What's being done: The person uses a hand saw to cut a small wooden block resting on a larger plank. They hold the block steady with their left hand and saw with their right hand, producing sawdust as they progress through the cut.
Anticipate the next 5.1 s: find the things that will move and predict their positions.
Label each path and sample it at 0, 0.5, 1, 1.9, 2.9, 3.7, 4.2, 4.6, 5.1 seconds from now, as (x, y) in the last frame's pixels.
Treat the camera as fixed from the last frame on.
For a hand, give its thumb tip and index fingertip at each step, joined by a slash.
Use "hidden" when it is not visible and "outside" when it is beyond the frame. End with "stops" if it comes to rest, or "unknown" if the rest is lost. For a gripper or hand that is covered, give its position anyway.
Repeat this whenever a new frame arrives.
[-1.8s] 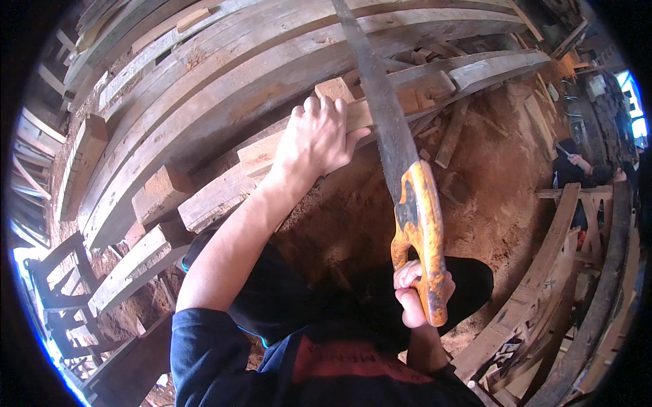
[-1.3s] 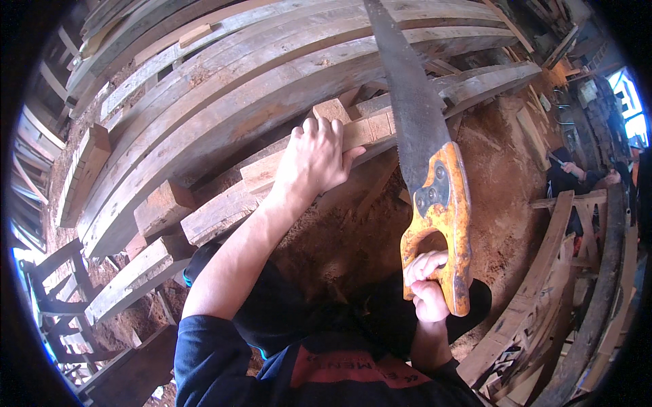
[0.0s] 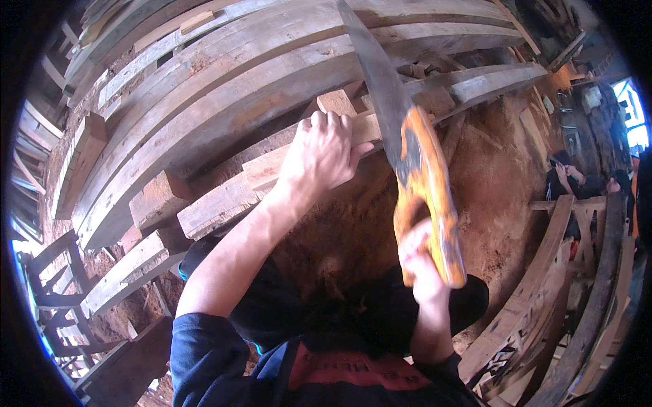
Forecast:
hand saw with orange handle: (399, 124) (394, 116) (396, 127) (412, 129) (528, 175) (503, 158) (512, 154) (495, 147) (457, 144)
long light wooden block with saw cuts: (348, 132) (348, 128) (348, 129) (350, 131) (375, 185) (356, 206) (363, 146) (336, 132) (340, 130)
left hand: (368, 142)/(335, 126) (364, 140)/(331, 123) (367, 141)/(333, 126) (369, 148)/(338, 126) (348, 197)/(366, 170) (345, 220)/(351, 201) (343, 176)/(338, 142) (316, 161)/(298, 120) (338, 153)/(322, 122)
right hand: (405, 248)/(412, 240) (395, 236)/(402, 233) (406, 254)/(411, 246) (430, 256)/(439, 240) (510, 264)/(519, 251) (494, 264)/(503, 249) (496, 267)/(505, 252) (486, 264)/(495, 248) (467, 283)/(479, 266)

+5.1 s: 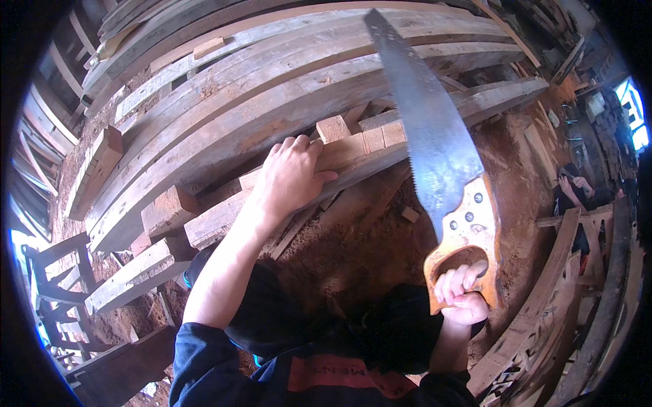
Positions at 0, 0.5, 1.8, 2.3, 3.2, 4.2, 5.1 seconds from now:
hand saw with orange handle: (443, 163) (425, 160) (491, 169) (476, 167) (455, 163) (396, 145) (384, 144)
long light wooden block with saw cuts: (333, 155) (333, 155) (336, 156) (334, 158) (327, 151) (339, 149) (346, 143)
left hand: (331, 175)/(316, 147) (328, 172)/(314, 147) (327, 169)/(316, 149) (333, 174)/(323, 147) (329, 164)/(315, 151) (333, 166)/(319, 150) (349, 160)/(322, 144)
right hand: (456, 300)/(468, 282) (469, 261)/(471, 250) (477, 282)/(488, 267) (468, 282)/(479, 266) (443, 297)/(460, 278) (405, 284)/(417, 267) (397, 267)/(408, 261)

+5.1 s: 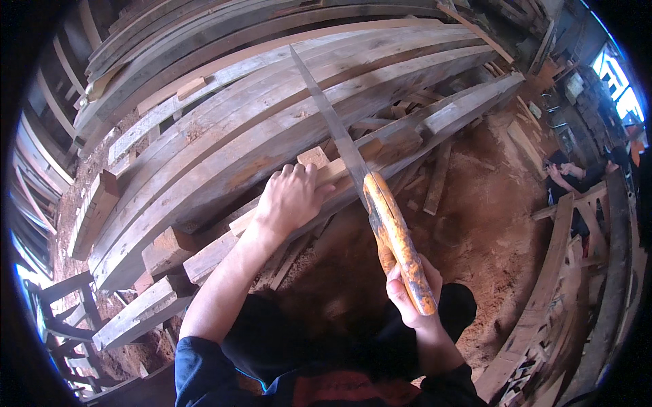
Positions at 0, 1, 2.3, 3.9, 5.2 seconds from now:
hand saw with orange handle: (360, 173) (350, 154) (382, 215) (425, 156) (361, 176)
long light wooden block with saw cuts: (328, 174) (326, 176) (325, 186) (324, 193) (318, 189)
left hand: (332, 190)/(306, 177) (326, 190)/(306, 183) (323, 201)/(304, 191) (327, 213)/(307, 201) (330, 202)/(303, 189)
right hand: (384, 286)/(396, 279) (377, 264)/(383, 262) (389, 336)/(403, 335) (433, 294)/(449, 283) (391, 293)/(398, 294)

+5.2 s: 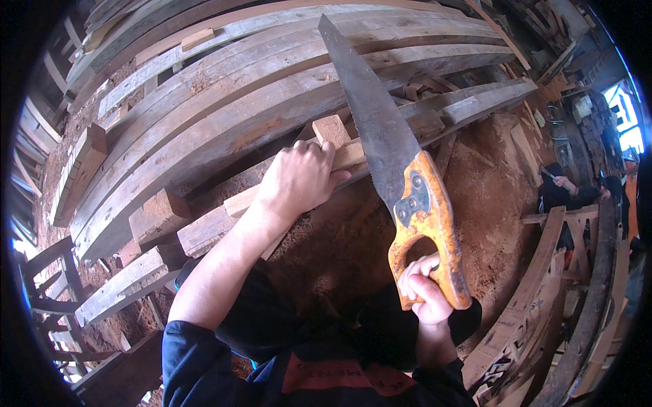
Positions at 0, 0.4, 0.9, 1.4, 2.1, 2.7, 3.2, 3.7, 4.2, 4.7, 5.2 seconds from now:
hand saw with orange handle: (390, 153) (387, 155) (491, 157) (447, 149) (394, 154) stops
long light wooden block with saw cuts: (336, 159) (337, 158) (320, 163) (320, 164) (334, 159) stops
right hand: (408, 279)/(414, 280) (407, 279)/(418, 275) (481, 250)/(490, 245) (441, 265)/(453, 257) (400, 289)/(413, 281) (404, 290)/(419, 278) (413, 283)/(429, 270) (406, 284)/(419, 274) (402, 305)/(417, 275) (430, 285)/(426, 265) (423, 282)/(419, 265)

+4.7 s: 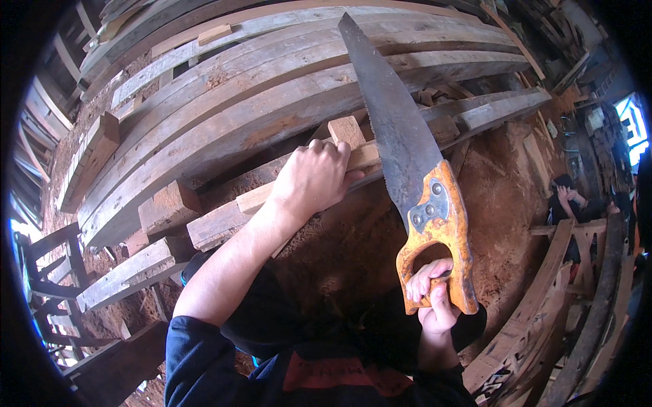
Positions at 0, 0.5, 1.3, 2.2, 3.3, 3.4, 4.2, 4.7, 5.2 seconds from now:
hand saw with orange handle: (410, 156) (408, 156) (403, 160) (400, 189) (406, 202) (390, 160) (408, 212) (408, 215) (413, 220)
right hand: (437, 291)/(435, 271) (430, 288)/(428, 270) (412, 281)/(420, 279) (396, 312)/(409, 308) (396, 330)/(409, 330) (388, 288)/(400, 294) (396, 339)/(409, 339) (391, 338)/(406, 338) (395, 350)/(409, 349)

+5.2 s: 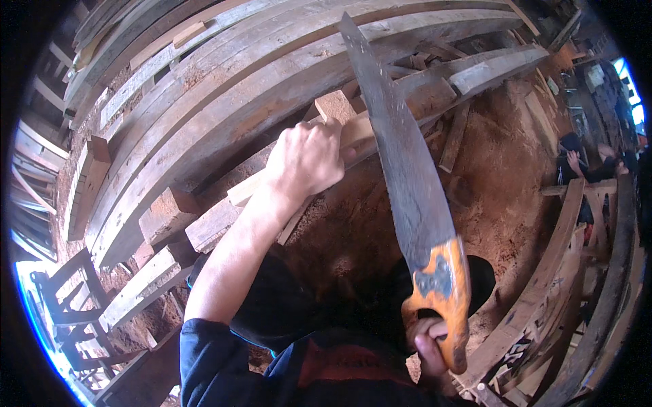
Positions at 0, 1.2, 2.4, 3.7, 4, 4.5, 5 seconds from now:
hand saw with orange handle: (416, 193) (408, 191) (406, 189) (447, 122) (440, 132) (424, 133) (406, 137)
long light wooden block with saw cuts: (344, 133) (348, 132) (320, 125) (341, 134) (343, 136) stops
left hand: (351, 148)/(328, 137) (346, 149)/(326, 136) (346, 138)/(323, 126) (358, 149)/(329, 123) (359, 152)/(334, 122) (359, 149)/(333, 127) (363, 150)/(337, 129)
right hand: (409, 331)/(423, 330) (402, 330)/(412, 328) (405, 332)/(416, 321) (449, 241)/(455, 240) (445, 249)/(452, 248) (427, 259)/(435, 257) (403, 267)/(411, 266)

